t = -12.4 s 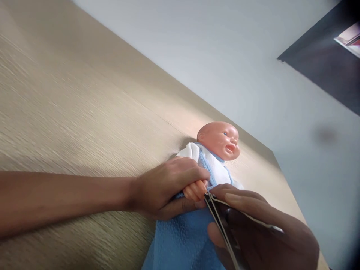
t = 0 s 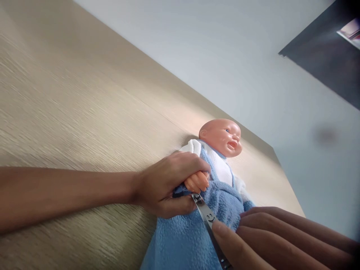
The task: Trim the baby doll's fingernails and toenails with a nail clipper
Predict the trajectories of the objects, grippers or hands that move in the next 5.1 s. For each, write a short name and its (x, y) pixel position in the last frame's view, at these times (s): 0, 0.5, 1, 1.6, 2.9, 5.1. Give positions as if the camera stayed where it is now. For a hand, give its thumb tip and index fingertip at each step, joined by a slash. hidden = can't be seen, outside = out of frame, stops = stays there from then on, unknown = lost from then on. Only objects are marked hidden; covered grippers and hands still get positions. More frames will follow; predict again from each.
baby doll in blue overalls: (202, 204) (202, 204) (208, 208) (215, 231) (255, 240) (239, 231)
left hand: (199, 201)/(210, 184) (196, 201)/(210, 185) (198, 203)/(210, 184) (186, 257)/(183, 203) (292, 249)/(271, 239) (268, 241)/(265, 238)

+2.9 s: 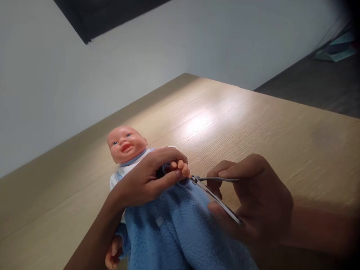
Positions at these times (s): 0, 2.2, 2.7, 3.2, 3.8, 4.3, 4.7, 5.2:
metal nail clipper: (214, 194) (215, 172) (207, 207) (198, 202) (193, 204) (196, 196) (195, 196) (203, 201)
baby doll in blue overalls: (160, 210) (160, 210) (159, 211) (159, 215) stops
right hand: (207, 201)/(225, 184) (195, 172)/(218, 177) (193, 198)/(212, 198) (190, 195)/(212, 196) (190, 191)/(203, 210) (190, 188)/(200, 194) (194, 190)/(201, 194) (192, 193)/(203, 195)

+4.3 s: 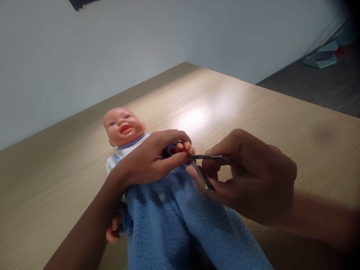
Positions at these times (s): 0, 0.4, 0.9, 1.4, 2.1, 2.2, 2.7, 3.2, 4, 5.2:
metal nail clipper: (204, 170) (202, 171) (212, 174) (211, 171) (211, 163) (213, 162) (210, 155) (211, 157) (208, 157) (202, 141)
right hand: (196, 165)/(210, 166) (200, 167)/(210, 168) (199, 169)/(214, 167) (189, 176)/(202, 172) (196, 163)/(211, 160) (196, 163)/(211, 162) (190, 158)/(209, 157) (194, 161)/(211, 149) (191, 159)/(206, 154) (178, 147)/(202, 148)

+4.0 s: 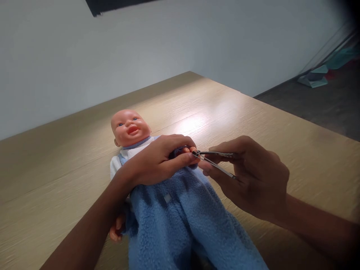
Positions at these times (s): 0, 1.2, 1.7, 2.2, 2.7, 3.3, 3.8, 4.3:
metal nail clipper: (215, 162) (211, 147) (221, 139) (214, 143) (206, 148) (204, 153) (204, 149) (203, 150)
left hand: (198, 155)/(197, 160) (197, 155)/(196, 161) (197, 161)/(199, 163) (193, 159)/(196, 165) (196, 163)/(202, 169) (197, 165)/(195, 171) (196, 165)/(198, 171) (196, 165)/(199, 169)
right hand: (198, 163)/(213, 159) (189, 151)/(209, 153) (205, 138)/(217, 144) (201, 152)/(204, 141) (200, 152)/(200, 154) (194, 160)/(201, 162) (196, 152)/(199, 156) (196, 153)/(200, 158)

